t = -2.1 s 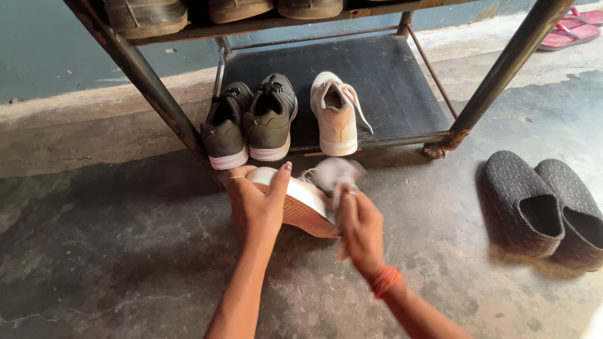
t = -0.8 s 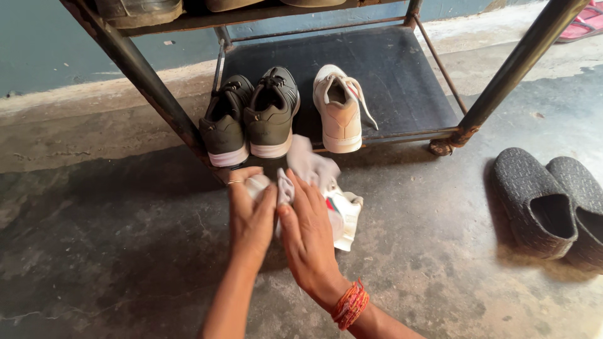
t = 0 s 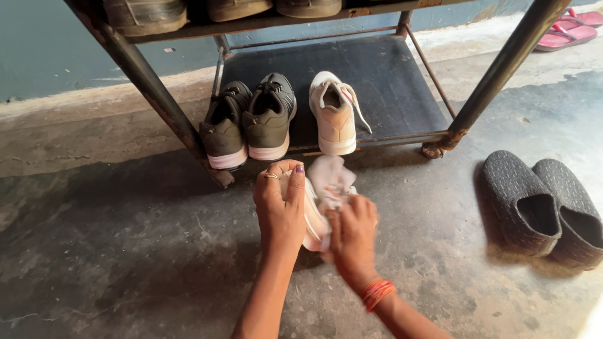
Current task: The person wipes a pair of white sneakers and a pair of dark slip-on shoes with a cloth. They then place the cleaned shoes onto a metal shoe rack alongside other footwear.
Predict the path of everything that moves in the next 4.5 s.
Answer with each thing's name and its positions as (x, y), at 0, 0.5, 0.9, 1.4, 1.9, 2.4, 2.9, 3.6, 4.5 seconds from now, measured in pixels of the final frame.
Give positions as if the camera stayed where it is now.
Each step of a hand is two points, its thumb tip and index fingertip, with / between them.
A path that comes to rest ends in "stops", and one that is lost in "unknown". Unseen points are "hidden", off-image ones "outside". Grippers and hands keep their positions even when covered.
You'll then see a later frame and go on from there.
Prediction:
white sneaker with red-green stripe: (311, 215) (318, 214) (356, 221) (320, 220) (323, 219) (314, 216) (327, 206) (321, 205) (308, 209)
pale wiping cloth: (332, 183) (334, 190) (320, 187) (327, 171) (328, 156) (315, 154) (331, 155) (337, 141) (348, 199)
left hand: (299, 168)/(298, 167) (306, 166)/(291, 157) (305, 167)/(292, 157) (317, 165)/(296, 155) (320, 149)/(301, 148) (308, 150)/(286, 141) (322, 141)/(303, 135) (307, 151)/(290, 142) (272, 169)/(279, 151)
right hand: (332, 206)/(330, 193) (337, 201)/(339, 187) (320, 218)/(316, 188) (335, 201)/(336, 162) (328, 179)/(324, 163) (311, 174)/(310, 162) (332, 155)/(326, 160) (336, 162)/(332, 158) (358, 208)/(352, 191)

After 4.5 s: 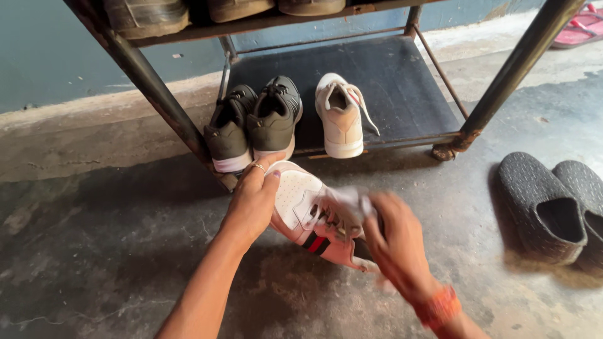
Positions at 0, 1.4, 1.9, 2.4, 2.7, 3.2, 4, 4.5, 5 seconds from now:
white sneaker with red-green stripe: (311, 215) (297, 222) (315, 235) (305, 249) (300, 247) (318, 210) (312, 224) (308, 237) (323, 230)
pale wiping cloth: (353, 205) (360, 214) (331, 178) (351, 251) (324, 207) (340, 179) (309, 175) (360, 268) (427, 256)
left hand: (274, 173)/(281, 155) (272, 181)/(266, 166) (280, 169)/(286, 182) (272, 195)/(250, 175) (299, 198)/(290, 170) (305, 191)/(300, 156) (305, 207)/(298, 173) (282, 243)/(286, 214) (297, 223)/(293, 195)
right hand: (363, 215)/(357, 196) (316, 194)/(311, 172) (353, 191)/(342, 186) (365, 237)/(357, 235) (316, 232)/(313, 199) (358, 197)/(351, 182) (317, 183)/(310, 173) (345, 208)/(341, 203) (356, 247)/(374, 213)

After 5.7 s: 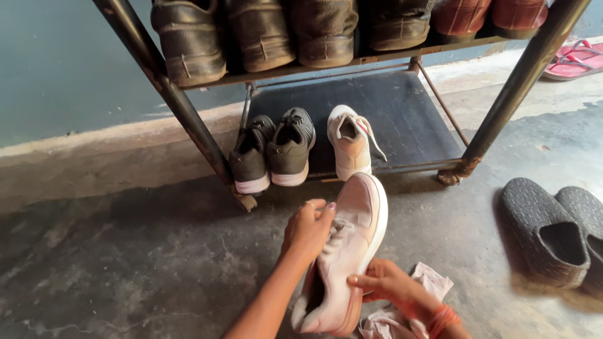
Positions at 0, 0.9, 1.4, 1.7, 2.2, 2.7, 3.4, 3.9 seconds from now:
white sneaker with red-green stripe: (347, 252) (354, 246) (361, 247) (340, 225) (339, 155) (332, 143) (329, 133) (332, 137)
white sneaker with red-green stripe: (350, 141) (350, 141) (348, 137) (353, 138) (367, 136) stops
left hand: (331, 206)/(321, 204) (355, 272)/(339, 216) (350, 259)/(347, 240) (326, 228)/(323, 213) (328, 125)/(322, 121) (348, 178)/(344, 163) (338, 155)/(340, 138) (348, 170)/(336, 131)
right hand: (353, 279)/(344, 275) (365, 201)/(375, 185) (348, 159)/(359, 131) (358, 155)/(370, 136) (370, 159)/(382, 135) (370, 160)/(382, 138) (362, 158)/(372, 137) (356, 157)/(377, 123)

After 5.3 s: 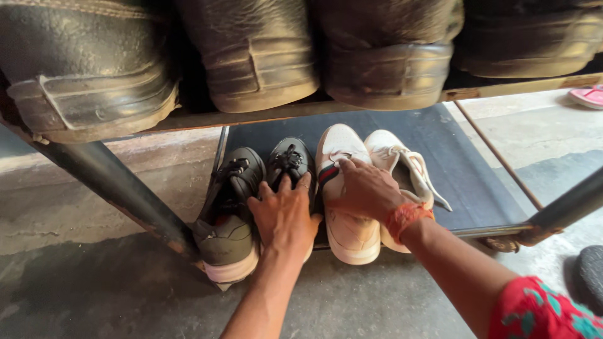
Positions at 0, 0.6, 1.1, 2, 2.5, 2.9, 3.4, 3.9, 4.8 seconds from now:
white sneaker with red-green stripe: (347, 193) (348, 198) (353, 189) (360, 191) (374, 205) stops
white sneaker with red-green stripe: (400, 179) (400, 179) (403, 189) (412, 192) (436, 203) stops
dark knit slip-on shoe: (592, 275) (592, 275) (592, 275) (592, 275) (592, 275) outside outside (455, 301) outside
left hand: (318, 220)/(306, 171) (315, 221)/(304, 177) (385, 225)/(377, 189) (364, 235)/(385, 187) (541, 333)/(574, 279) outside outside outside/(473, 335) outside
right hand: (327, 206)/(341, 160) (322, 172)/(339, 159) (395, 216)/(427, 181) (414, 227)/(427, 185) (576, 316)/(602, 271) outside outside outside outside

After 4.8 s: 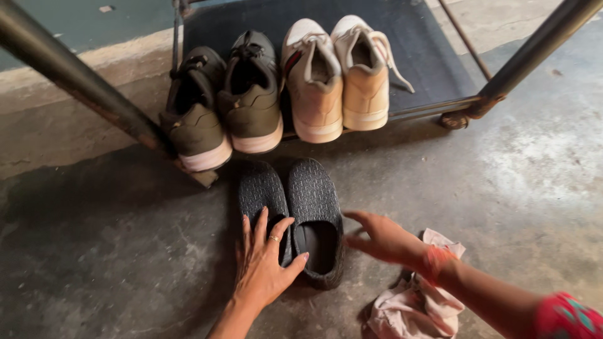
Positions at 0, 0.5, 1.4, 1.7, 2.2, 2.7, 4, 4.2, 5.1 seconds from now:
pale wiping cloth: (415, 301) (410, 247) (257, 234) (207, 239) (178, 268) (140, 265) (132, 301) (128, 303) (129, 285)
dark knit slip-on shoe: (262, 209) (259, 215) (192, 251) (147, 274) (109, 304) outside outside outside outside
dark knit slip-on shoe: (316, 221) (310, 207) (246, 276) (211, 302) (179, 301) (147, 333) outside outside (137, 337)
left hand: (305, 258)/(289, 213) (361, 276)/(338, 220) (230, 293)/(227, 243) (192, 299)/(187, 258) (146, 320)/(148, 279) outside/(108, 313) outside outside outside
right hand: (339, 241)/(339, 210) (381, 277)/(365, 223) (254, 277)/(248, 232) (214, 294)/(208, 249) (195, 315)/(175, 284) (155, 331)/(139, 281) outside/(138, 332) outside/(129, 326) (148, 335)/(128, 301)

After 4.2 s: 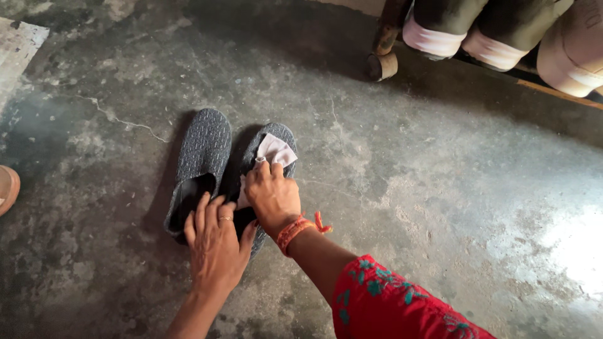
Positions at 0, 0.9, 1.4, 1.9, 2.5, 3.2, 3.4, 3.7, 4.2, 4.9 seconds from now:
pale wiping cloth: (270, 158) (276, 144) (260, 149) (278, 143) (254, 156) (280, 126) (296, 120) (302, 131) (297, 139) (318, 149)
dark knit slip-on shoe: (198, 171) (198, 171) (198, 171) (214, 179) (219, 173) stops
dark knit slip-on shoe: (259, 193) (264, 190) (272, 184) (274, 185) (274, 193) (266, 192) (267, 191) (267, 192) (268, 198) (273, 196)
left hand: (255, 222)/(230, 200) (254, 210)/(242, 186) (257, 214)/(245, 187) (247, 203)/(236, 169) (242, 198)/(240, 161) (242, 196)/(238, 158) (245, 195)/(239, 158) (253, 193)/(238, 159) (259, 190)/(241, 157) (256, 192)/(254, 171)
right hand: (257, 190)/(258, 178) (267, 194)/(265, 157) (271, 189)/(260, 145) (275, 198)/(271, 154) (269, 203)/(254, 164) (278, 163)/(281, 115) (288, 145)/(298, 103) (288, 172)/(292, 130) (281, 184)/(292, 138) (288, 187)/(301, 144)

